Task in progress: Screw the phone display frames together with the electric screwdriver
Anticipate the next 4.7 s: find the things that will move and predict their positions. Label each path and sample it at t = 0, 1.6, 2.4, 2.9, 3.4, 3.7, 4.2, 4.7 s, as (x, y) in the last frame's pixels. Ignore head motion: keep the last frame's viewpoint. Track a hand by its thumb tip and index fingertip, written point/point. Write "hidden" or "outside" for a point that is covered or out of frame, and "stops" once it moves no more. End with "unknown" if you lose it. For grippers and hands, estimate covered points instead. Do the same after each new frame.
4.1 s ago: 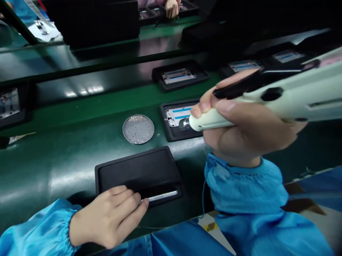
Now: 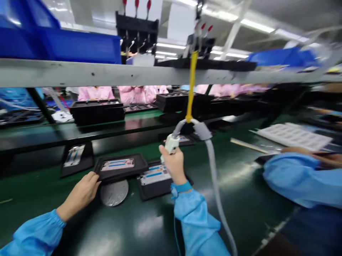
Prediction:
pale green electric screwdriver: (170, 146) hidden hidden (143, 167) (115, 166) (114, 168) (113, 169) (105, 224)
black tray: (121, 167) outside outside stops
phone display frame with blue strips: (118, 164) outside outside outside outside outside outside outside
left hand: (100, 181)/(99, 180) outside outside outside outside outside outside outside

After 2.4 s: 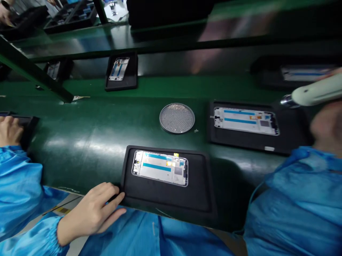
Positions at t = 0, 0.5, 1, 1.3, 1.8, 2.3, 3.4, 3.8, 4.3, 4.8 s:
pale green electric screwdriver: hidden outside (209, 70) (201, 76) (198, 78) (192, 142) (173, 147) (175, 149) outside hidden
phone display frame with blue strips: (160, 168) (159, 167) (168, 171) (171, 172) (169, 170) (163, 168) (163, 169) (163, 168) (169, 176) (174, 186)
left hand: (123, 201)/(129, 192) (163, 180)/(165, 166) (168, 175)/(169, 173) (166, 175)/(171, 174) (166, 176)/(170, 173) (162, 181)/(164, 174) (165, 185)/(165, 175) (165, 182)/(165, 173) (159, 189)/(172, 182) (158, 189)/(171, 188)

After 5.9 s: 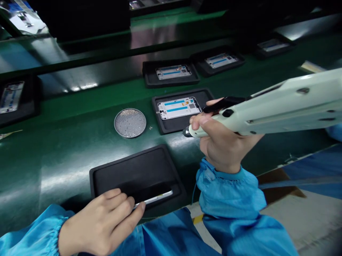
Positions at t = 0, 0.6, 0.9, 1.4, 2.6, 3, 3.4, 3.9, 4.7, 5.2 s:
pale green electric screwdriver: (270, 110) (269, 110) (270, 111) (270, 111) (266, 111) (262, 112) (258, 113) (244, 111) (230, 110) (233, 105)
black tray: (136, 183) (136, 183) (136, 183) (136, 183) (136, 183) (140, 188) (144, 192) (88, 121) (71, 100) (71, 100)
phone display frame with blue strips: (144, 202) (144, 203) (144, 202) (144, 201) (146, 203) (135, 180) (141, 196) (82, 118) (64, 99) (64, 99)
black tray: (171, 73) (171, 73) (171, 73) (171, 73) (171, 73) (171, 73) (171, 73) (171, 73) (142, 80) (121, 102)
phone display frame with blue strips: (173, 72) (173, 72) (173, 72) (173, 72) (173, 72) (173, 72) (173, 72) (173, 72) (142, 76) (120, 93)
left hand: (129, 218)/(144, 205) (131, 212)/(149, 201) (132, 209)/(154, 198) (133, 209)/(155, 198) (133, 210)/(155, 199) (127, 165)/(130, 159) (127, 191)/(133, 179) (67, 110)/(67, 107) (126, 96)/(123, 90) (93, 135)/(94, 130)
right hand: (200, 117)/(207, 122) (201, 119)/(207, 124) (200, 118)/(208, 123) (201, 117)/(207, 122) (201, 118)/(206, 119) (197, 117)/(212, 109) (204, 112)/(219, 104) unknown

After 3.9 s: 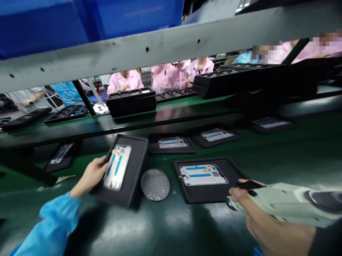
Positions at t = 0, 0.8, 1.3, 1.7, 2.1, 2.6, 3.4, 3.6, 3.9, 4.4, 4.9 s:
pale green electric screwdriver: (277, 200) (262, 193) (264, 188) (263, 178) (226, 158) (162, 161) (165, 179) (161, 204) (159, 202) (157, 202) (160, 205)
black tray: (122, 171) (113, 151) stops
phone display frame with blue strips: (118, 167) (109, 150) stops
black tray: (171, 144) (169, 144) (155, 165) (162, 211) outside stops
phone display frame with blue strips: (173, 143) (171, 143) (165, 171) (168, 228) outside (168, 247) (169, 246) (169, 247) (172, 250) (172, 250) (175, 252)
left hand: (115, 163)/(114, 160) (155, 154)/(153, 149) (128, 189)/(128, 183) unknown

